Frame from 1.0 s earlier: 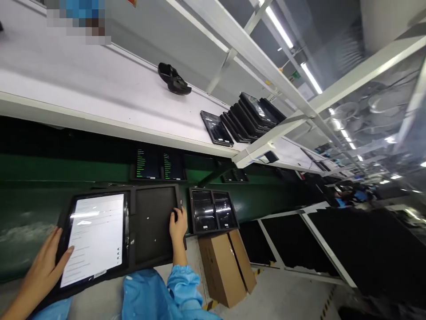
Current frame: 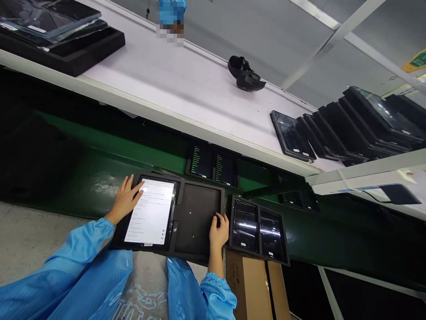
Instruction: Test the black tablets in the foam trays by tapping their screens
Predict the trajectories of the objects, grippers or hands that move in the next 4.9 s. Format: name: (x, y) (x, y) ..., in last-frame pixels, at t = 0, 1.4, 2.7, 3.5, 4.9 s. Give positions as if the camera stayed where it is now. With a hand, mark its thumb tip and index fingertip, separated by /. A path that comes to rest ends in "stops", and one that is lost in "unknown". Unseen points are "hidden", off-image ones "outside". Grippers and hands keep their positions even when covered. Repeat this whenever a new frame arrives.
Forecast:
left hand: (141, 192)/(143, 183) (130, 216)/(124, 199) (131, 228)/(133, 206) (135, 195)/(129, 178) (135, 216)/(142, 207)

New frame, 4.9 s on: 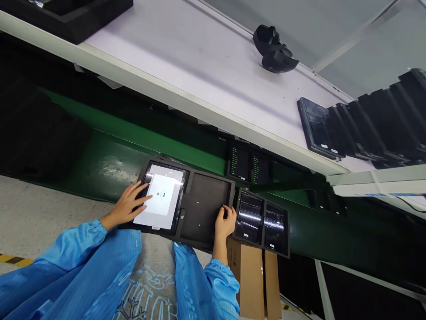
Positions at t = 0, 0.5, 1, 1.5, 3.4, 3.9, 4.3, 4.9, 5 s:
black foam tray with one tablet: (182, 204) (183, 203) (183, 203) (183, 203) (184, 145) (188, 145) stops
black foam tray with two tablets and taped edge: hidden hidden hidden hidden (192, 202) (181, 210) (177, 211) stops
left hand: (144, 203)/(151, 195) (140, 201)/(146, 191) (143, 205)/(149, 195) (149, 174)/(143, 161) unknown
right hand: (224, 209)/(222, 206) (223, 209)/(223, 206) (223, 209)/(222, 206) (224, 209)/(222, 206) (226, 151)/(227, 149) (216, 218)/(216, 215) (217, 212)/(224, 208) (223, 206)/(226, 200) (225, 206)/(227, 201)

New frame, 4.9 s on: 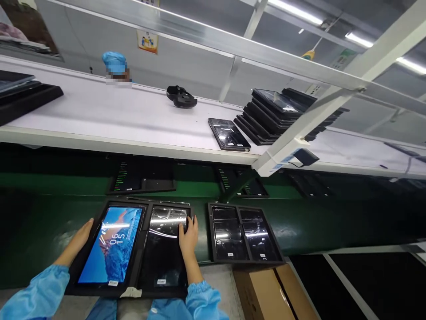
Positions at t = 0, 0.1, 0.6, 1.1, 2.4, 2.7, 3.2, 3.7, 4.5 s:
black foam tray with two tablets and taped edge: (138, 248) (136, 251) (138, 250) (138, 247) (137, 246) (140, 245) (142, 244) (143, 243) (119, 235)
right hand: (183, 225)/(187, 219) (184, 225)/(188, 219) (187, 227)/(187, 223) (171, 255)/(183, 228) (185, 232)/(195, 226) (184, 236)/(194, 228) (184, 235)/(193, 228) (184, 234)/(193, 228) (177, 226)/(178, 231)

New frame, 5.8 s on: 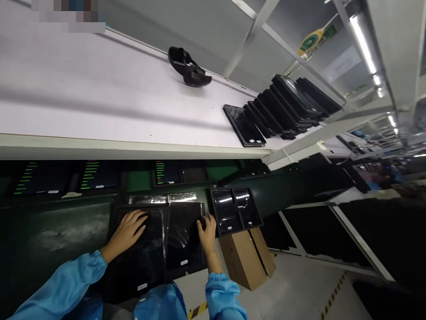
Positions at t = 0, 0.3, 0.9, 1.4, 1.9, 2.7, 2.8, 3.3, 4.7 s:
left hand: (145, 226)/(148, 217) (159, 217)/(156, 212) (124, 246)/(112, 238) (114, 245)/(111, 244) (120, 266)/(121, 247) (116, 242)/(109, 226) (116, 251)/(108, 233) (117, 283)/(111, 250) (110, 264)/(111, 249)
right hand: (199, 220)/(201, 217) (198, 227)/(200, 219) (197, 221)/(199, 213) (204, 228)/(206, 220) (191, 251)/(193, 239) (183, 250)/(185, 239) (185, 231)/(188, 221) (200, 225)/(204, 221) (202, 244)/(211, 232)

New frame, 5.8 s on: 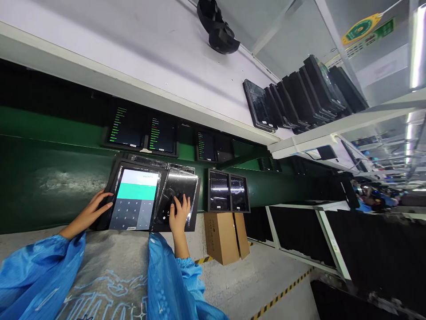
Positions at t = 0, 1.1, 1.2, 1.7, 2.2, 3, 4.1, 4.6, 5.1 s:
left hand: (109, 203)/(112, 195) (109, 201)/(113, 196) (109, 200)/(113, 196) (107, 201)/(114, 195) (113, 199)/(113, 193) (134, 212)/(143, 206) (129, 209)/(134, 198) (129, 210)/(136, 201) (134, 206)/(140, 196)
right hand: (174, 205)/(173, 197) (182, 216)/(194, 207) (180, 216)/(193, 207) (163, 216)/(183, 203) (194, 203)/(199, 201) (193, 202)/(197, 200) (191, 203)/(198, 197) stops

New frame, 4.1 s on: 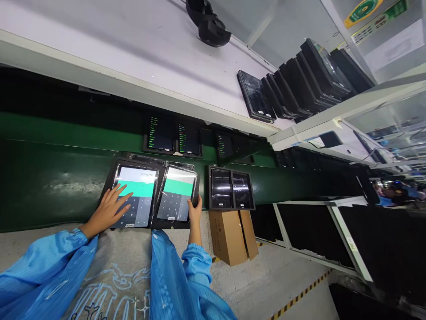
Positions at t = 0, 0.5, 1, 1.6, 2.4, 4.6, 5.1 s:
black foam tray with two film-wrapped tablets: (158, 196) (158, 196) (158, 196) (157, 196) (156, 196) (152, 193) (125, 144)
left hand: (127, 206)/(132, 195) (127, 207)/(134, 198) (132, 203)/(138, 194) (136, 201)/(141, 190) (111, 191)/(111, 184) (114, 181)/(120, 189) (77, 119)/(87, 130)

